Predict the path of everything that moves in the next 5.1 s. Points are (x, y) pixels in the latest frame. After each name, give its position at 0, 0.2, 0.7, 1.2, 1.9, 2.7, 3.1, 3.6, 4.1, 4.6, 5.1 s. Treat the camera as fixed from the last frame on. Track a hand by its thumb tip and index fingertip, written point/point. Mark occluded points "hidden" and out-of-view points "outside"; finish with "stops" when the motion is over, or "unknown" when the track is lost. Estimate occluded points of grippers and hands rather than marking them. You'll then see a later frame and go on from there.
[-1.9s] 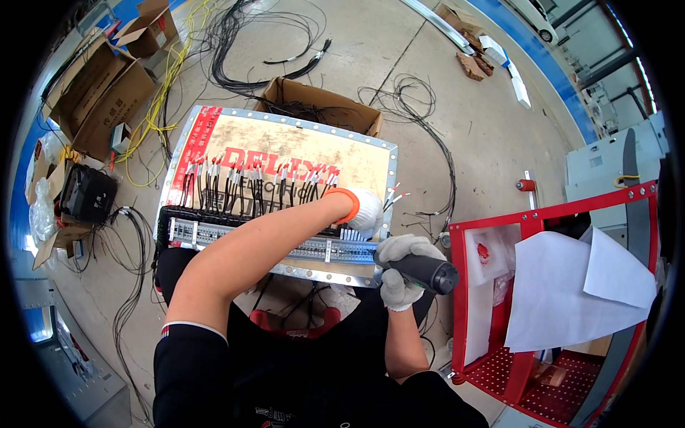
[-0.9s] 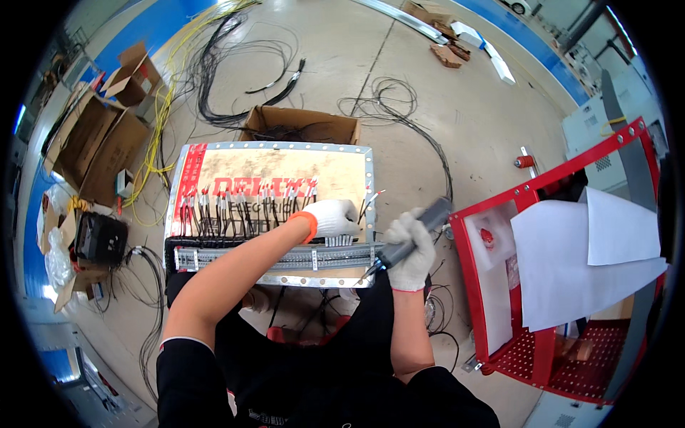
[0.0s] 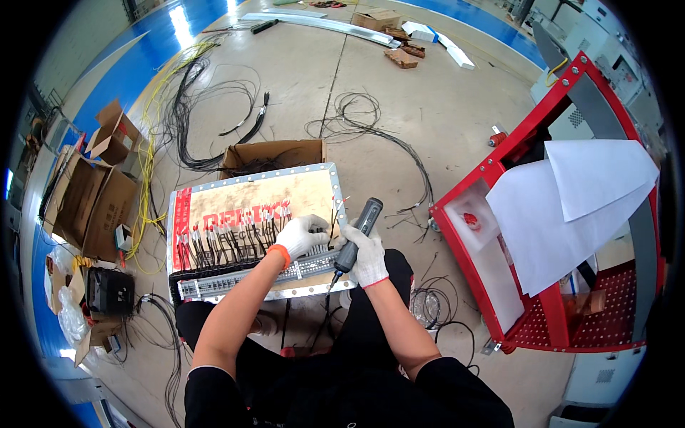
dark gray electric screwdriver: (356, 238) (356, 237) (359, 236) (358, 236) (357, 237) (346, 239) (343, 240) (339, 238) (360, 243) (365, 240) (393, 237)
left hand: (328, 237)/(324, 229) (328, 236)/(324, 229) (333, 236)/(328, 232) (331, 229)/(323, 223) (328, 215)/(325, 204) (320, 234)/(326, 228) (318, 229)/(323, 225) (323, 239)/(321, 236) (327, 235)/(326, 236) (330, 239)/(326, 235) (327, 236)/(333, 227)
right hand: (347, 228)/(352, 225) (344, 228)/(350, 225) (352, 224)/(354, 224) (349, 226)/(354, 224) (348, 227)/(352, 224) (331, 239)/(341, 230) (328, 244)/(340, 230) (329, 246)/(341, 231) (349, 230)/(356, 227) (364, 224)/(363, 224) (403, 221)/(395, 212)

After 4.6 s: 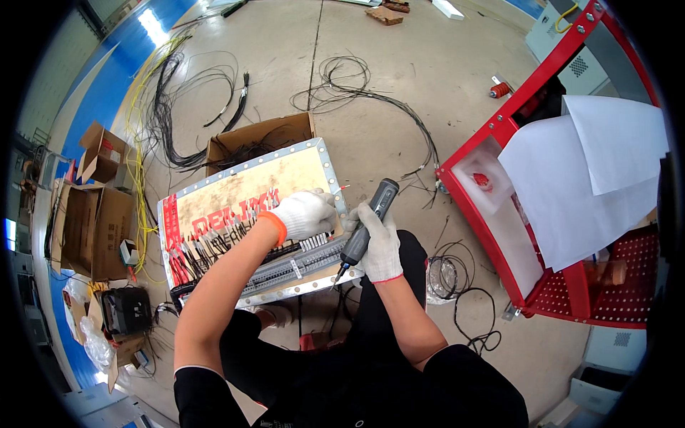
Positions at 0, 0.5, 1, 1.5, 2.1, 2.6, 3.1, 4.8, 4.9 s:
dark gray electric screwdriver: (367, 225) (398, 220) (373, 221) (363, 229) (364, 227) (346, 195) (371, 185) (338, 177) (333, 214)
left hand: (328, 226)/(323, 222) (323, 225)/(330, 213) (241, 274)/(239, 262) (255, 267)/(250, 260) (279, 287)/(271, 249) (285, 286)/(266, 241) (285, 283)/(268, 247) (292, 288)/(280, 246) (288, 292)/(274, 247)
right hand: (363, 206)/(362, 206) (408, 200)/(397, 190) (362, 208)/(365, 204) (347, 217)/(359, 211) (351, 215)/(358, 211) (330, 193)/(333, 179) (344, 187)/(351, 178) (331, 198)/(340, 173) (332, 224)/(332, 200)

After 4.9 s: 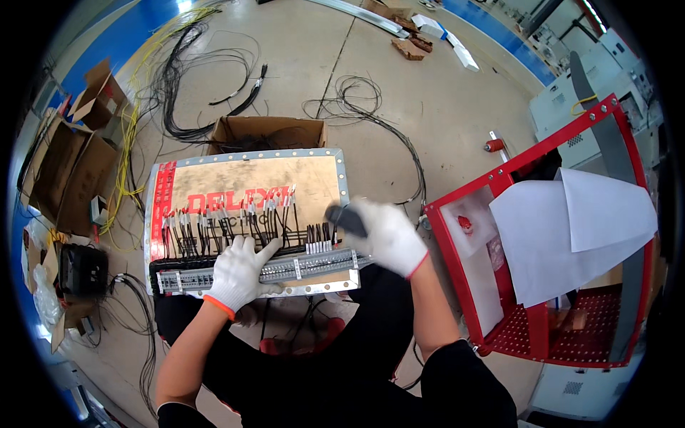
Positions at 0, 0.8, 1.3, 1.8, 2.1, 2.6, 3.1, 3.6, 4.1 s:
dark gray electric screwdriver: (350, 223) (309, 218) (308, 215) (323, 202) (330, 210) (335, 299) (321, 290) (315, 290) (313, 291)
left hand: (280, 290)/(276, 243) (279, 284)/(269, 250) (278, 286)/(269, 251) (279, 286)/(269, 252) (277, 285)/(268, 250) (268, 286)/(265, 251) (263, 286)/(266, 250) (307, 237)/(305, 223) (331, 239)/(332, 236)
right hand: (347, 232)/(352, 210) (321, 240)/(309, 213) (316, 235)/(305, 212) (328, 225)/(325, 204) (331, 221)/(335, 202) (325, 293)/(322, 287) (308, 285)/(308, 276) (301, 282)/(303, 276) (297, 280)/(299, 275)

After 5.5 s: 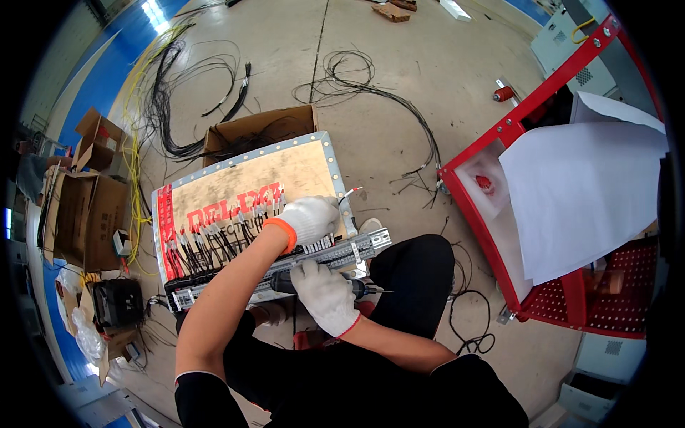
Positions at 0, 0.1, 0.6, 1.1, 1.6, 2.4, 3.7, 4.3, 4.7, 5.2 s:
dark gray electric screwdriver: (319, 285) (318, 284) (408, 259) (371, 272) (370, 276) (370, 287) (369, 281) (412, 249) (361, 262) (373, 265)
left hand: (330, 225)/(328, 224) (330, 226)/(328, 225) (331, 227)/(329, 226) (334, 226)/(331, 224) (337, 226)/(335, 225) (334, 227)/(337, 225) (338, 228)/(337, 223) (337, 232)/(339, 224) (347, 199)/(348, 197) (331, 240)/(338, 237)
right hand: (305, 281)/(305, 273) (305, 280)/(305, 272) (373, 255)/(401, 241) (330, 283)/(360, 249) (335, 293)/(354, 261) (341, 307)/(371, 267) (325, 289)/(360, 263) (395, 250)/(399, 242) (342, 263)/(345, 254) (359, 262)/(356, 257)

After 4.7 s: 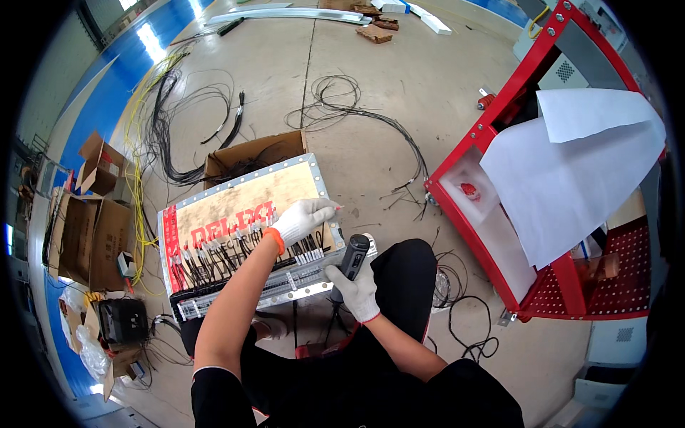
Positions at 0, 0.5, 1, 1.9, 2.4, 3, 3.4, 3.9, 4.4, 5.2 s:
dark gray electric screwdriver: (349, 267) (360, 270) (360, 271) (351, 256) (353, 255) (356, 254) (351, 255) (350, 255) (365, 261) (399, 258)
left hand: (333, 212)/(336, 211) (322, 250)/(328, 247) (330, 243)/(338, 238) (321, 248)/(326, 243) (322, 231)/(328, 232) (322, 245)/(321, 238) (324, 246)/(321, 239) (330, 237)/(329, 241) (331, 246)/(326, 241) (330, 250)/(329, 245)
right hand: (331, 269)/(334, 262) (347, 268)/(344, 263) (347, 270)/(348, 263) (336, 248)/(341, 247) (335, 251)/(342, 246) (342, 242)/(348, 239) (335, 250)/(343, 246) (336, 248)/(341, 245) (356, 250)/(355, 242) (384, 252)/(395, 236)

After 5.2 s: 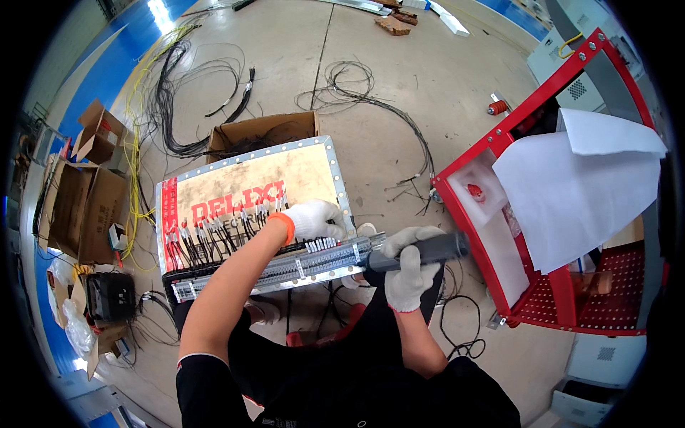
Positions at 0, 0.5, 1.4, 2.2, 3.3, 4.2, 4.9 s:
dark gray electric screwdriver: (417, 253) (399, 266) (377, 287) (382, 286) (382, 281) (376, 279) (318, 160)
left hand: (340, 238)/(338, 233) (336, 229)/(333, 232) (338, 232)/(334, 231) (340, 230)/(337, 227) (340, 236)/(341, 233) (339, 235)/(343, 234) (292, 270)/(278, 240)
right hand: (404, 245)/(415, 230) (373, 268)/(400, 245) (343, 300)/(372, 264) (359, 300)/(381, 269) (347, 287)/(380, 261) (335, 276)/(358, 258) (323, 165)/(323, 148)

